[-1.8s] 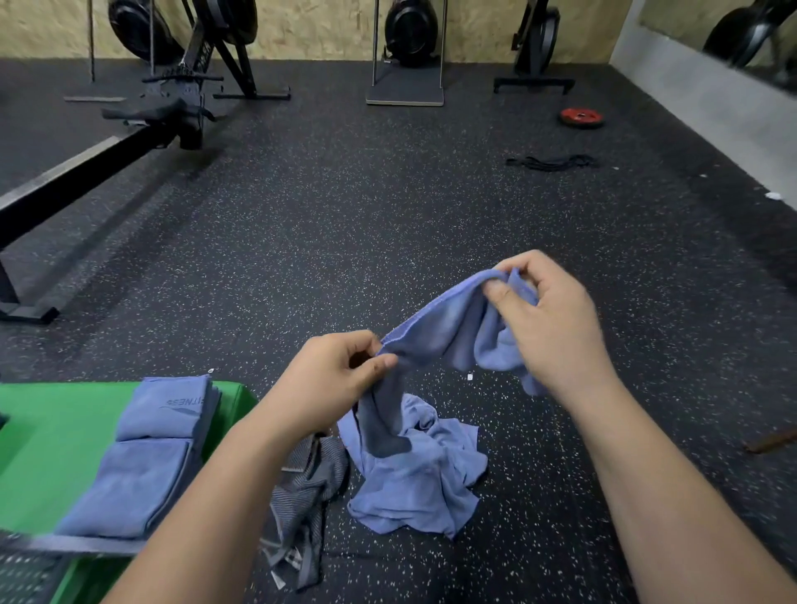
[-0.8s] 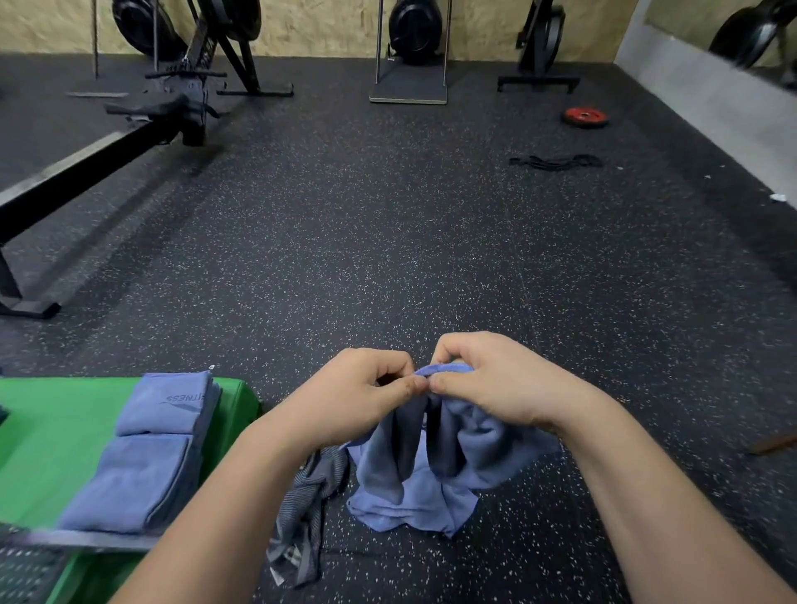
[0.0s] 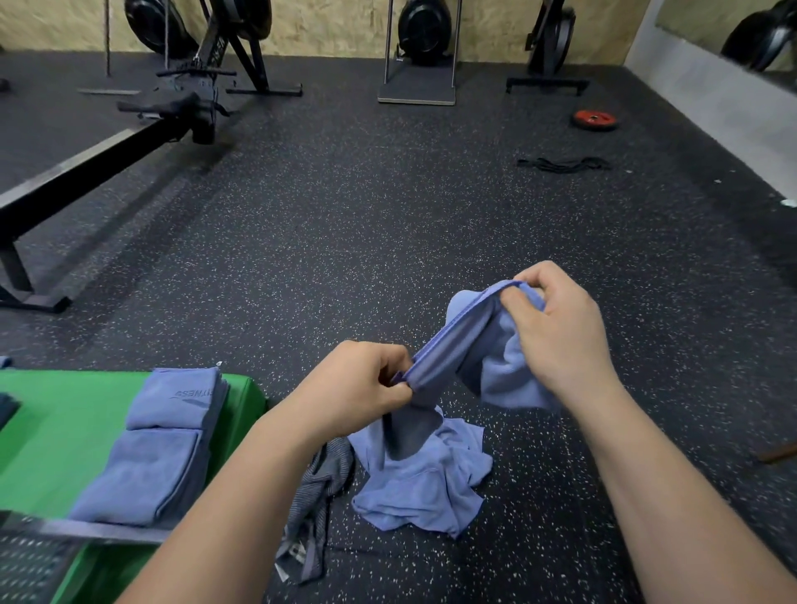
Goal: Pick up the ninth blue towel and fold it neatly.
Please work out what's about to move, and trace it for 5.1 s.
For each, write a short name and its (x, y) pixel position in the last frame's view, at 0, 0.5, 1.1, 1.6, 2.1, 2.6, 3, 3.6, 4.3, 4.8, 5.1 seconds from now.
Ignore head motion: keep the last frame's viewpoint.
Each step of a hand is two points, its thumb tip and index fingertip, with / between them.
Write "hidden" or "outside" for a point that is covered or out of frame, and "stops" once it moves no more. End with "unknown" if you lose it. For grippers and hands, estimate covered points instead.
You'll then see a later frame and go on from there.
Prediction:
blue towel: (467, 342) (460, 319) (457, 310) (451, 313) (452, 313) (437, 391) (406, 423) (418, 414) (412, 402) (445, 408) (427, 400)
left hand: (401, 386)/(396, 385) (346, 327)/(342, 346) (313, 290)/(311, 306) (312, 282)/(304, 298) (306, 285)/(306, 281) (370, 323)/(359, 337) (400, 352)/(395, 359) (420, 350)/(417, 349) (406, 362)/(419, 326) (428, 351)/(416, 363) (435, 358)/(399, 369)
right hand: (513, 291)/(515, 299) (545, 284)/(545, 289) (558, 285)/(559, 295) (556, 293)/(559, 304) (559, 293)/(562, 303) (482, 327)/(486, 335) (429, 363)/(436, 371) (428, 351)/(434, 360) (425, 350)/(422, 353) (436, 334)/(437, 341) (432, 332)/(430, 340)

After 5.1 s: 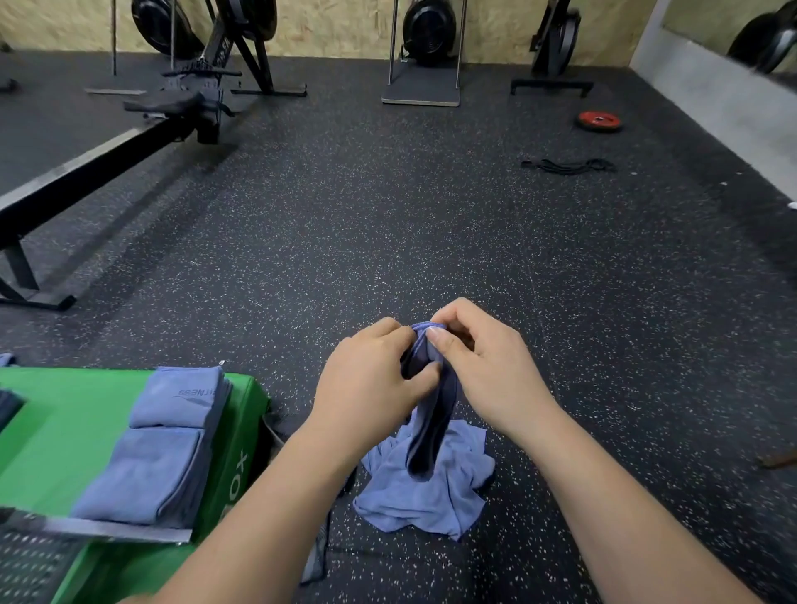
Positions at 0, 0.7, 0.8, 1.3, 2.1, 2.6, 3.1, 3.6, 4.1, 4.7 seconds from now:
blue towel: (431, 401) (436, 372) (436, 365) (416, 384) (448, 405) (455, 373) (453, 387) (466, 369) (477, 345) (465, 313)
left hand: (439, 359)/(403, 370) (400, 345)/(382, 355) (388, 345)/(383, 350) (387, 325)/(384, 315) (431, 378)/(425, 353) (438, 399)/(422, 376) (452, 378)/(458, 368) (414, 401)/(378, 399) (353, 382)/(364, 376) (322, 301)/(321, 303)
right hand: (436, 332)/(434, 341) (479, 305)/(477, 312) (483, 306)/(480, 313) (488, 314)/(483, 321) (437, 339)/(435, 346) (480, 301)/(476, 308) (447, 329)/(439, 333) (520, 278)/(513, 278) (577, 262)/(568, 268) (601, 263)/(591, 278)

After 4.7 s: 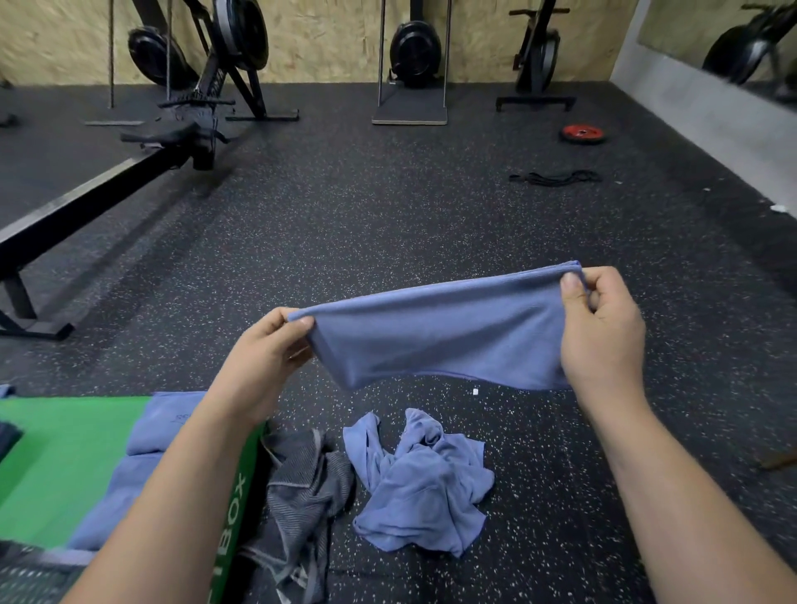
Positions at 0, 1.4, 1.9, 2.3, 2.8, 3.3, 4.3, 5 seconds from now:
blue towel: (448, 330) (418, 402) (401, 368) (408, 392) (422, 391) (396, 402) (391, 360) (250, 448)
left hand: (311, 324)/(311, 326) (405, 344)/(398, 345) (421, 362)/(407, 326) (388, 374)/(411, 338) (389, 386)/(386, 375) (390, 367)/(380, 359) (343, 315)/(346, 316) (231, 439)/(233, 426)
right hand: (574, 278)/(566, 292) (426, 341)/(438, 357) (431, 351)/(404, 339) (416, 367)/(433, 308) (432, 356)/(436, 343) (416, 398)/(421, 360) (433, 312)/(447, 332) (271, 427)/(284, 429)

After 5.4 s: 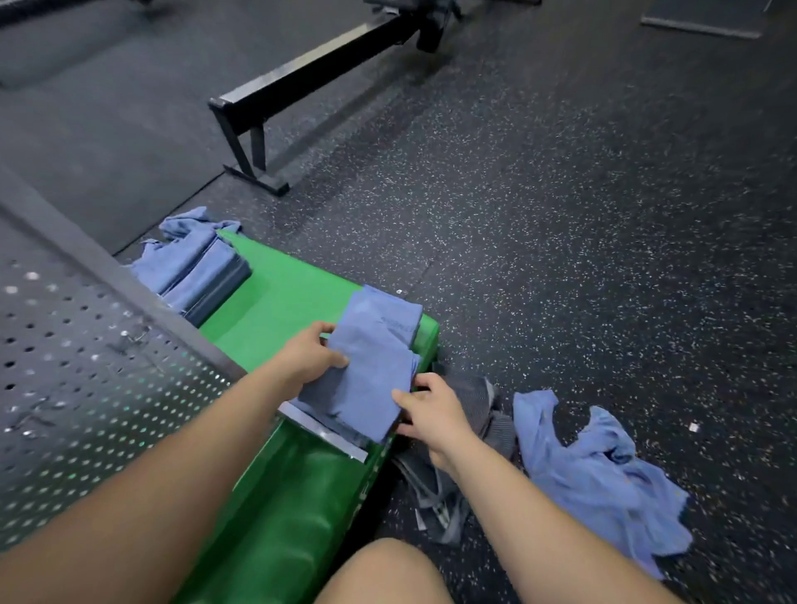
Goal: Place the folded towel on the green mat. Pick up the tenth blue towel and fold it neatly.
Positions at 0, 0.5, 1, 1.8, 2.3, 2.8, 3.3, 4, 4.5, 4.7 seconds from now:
blue towel: (365, 374) (364, 395) (342, 380) stops
blue towel: (598, 483) (598, 483) (598, 483) (586, 477) (625, 447) outside outside outside outside outside
left hand: (352, 363)/(341, 336) (363, 361)/(371, 340) (520, 450)/(525, 438) (538, 444)/(532, 440) (635, 397)/(648, 381) outside outside outside outside outside
right hand: (396, 395)/(404, 387) (419, 415)/(422, 404) (582, 490)/(576, 490) (593, 493)/(585, 485) (643, 417)/(658, 377) outside outside outside outside outside

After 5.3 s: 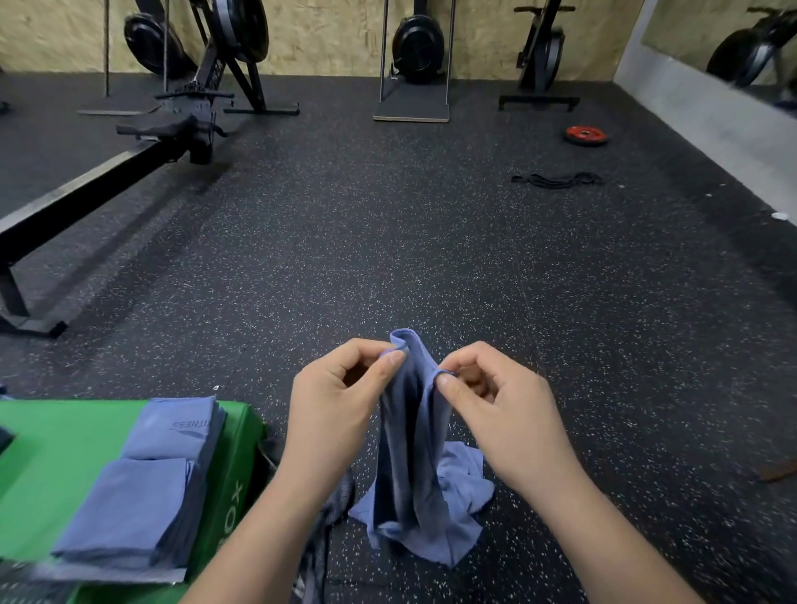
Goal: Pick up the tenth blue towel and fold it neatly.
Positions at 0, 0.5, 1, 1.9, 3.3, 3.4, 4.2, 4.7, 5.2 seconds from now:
blue towel: (408, 442) (426, 439) (440, 454) (435, 436) (426, 430) (421, 434) (474, 422) (468, 437) (462, 438)
left hand: (394, 358)/(398, 360) (419, 374)/(417, 363) (427, 389)/(427, 373) (390, 380)/(401, 368) (397, 372)/(391, 371) (417, 389)/(412, 386) (451, 423)/(440, 401) (462, 415)/(449, 402) (457, 412)/(444, 408)
right hand: (444, 382)/(444, 381) (437, 381)/(450, 393) (443, 378)/(453, 383) (457, 371)/(463, 375) (464, 386)/(487, 379) (441, 406)/(465, 367) (492, 349)/(493, 363) (474, 362)/(475, 377) (471, 364)/(469, 374)

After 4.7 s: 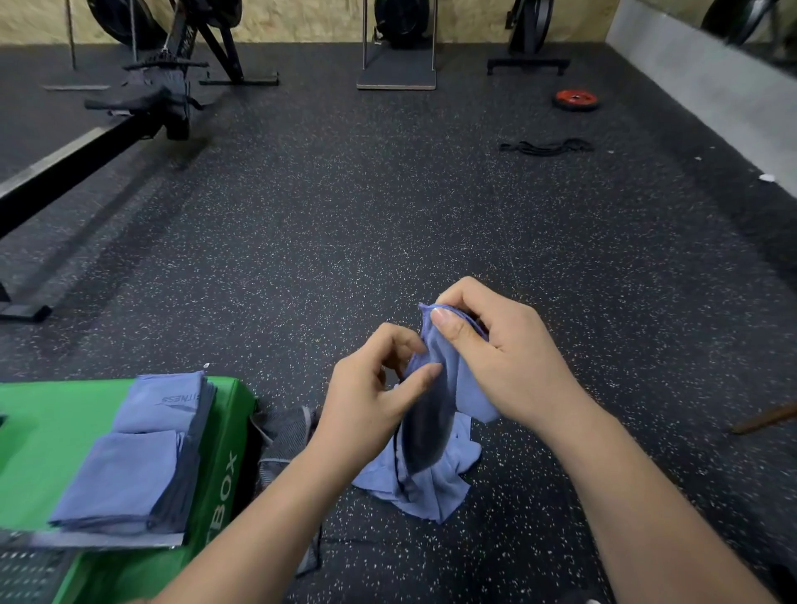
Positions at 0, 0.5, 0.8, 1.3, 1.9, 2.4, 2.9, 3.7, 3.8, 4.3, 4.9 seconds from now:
blue towel: (438, 389) (432, 390) (444, 377) (460, 359) (450, 379) (428, 430) (441, 396) (454, 328) (455, 326) (469, 328) (464, 319)
left hand: (434, 370)/(420, 357) (429, 368)/(415, 363) (430, 383)/(415, 388) (399, 400)/(398, 392) (386, 351)/(384, 355) (411, 378)/(404, 378) (405, 384)/(405, 377) (327, 351)/(322, 352) (320, 342)/(309, 350) (344, 352)/(329, 351) (318, 324)/(300, 333)
right hand: (442, 316)/(443, 330) (440, 318)/(437, 328) (462, 298)/(457, 308) (535, 264)/(526, 270) (459, 320)/(461, 307) (415, 392)/(426, 389) (428, 359)/(433, 359) (513, 292)/(513, 294) (526, 291)/(527, 295) (548, 285)/(549, 293) (549, 281)/(548, 288)

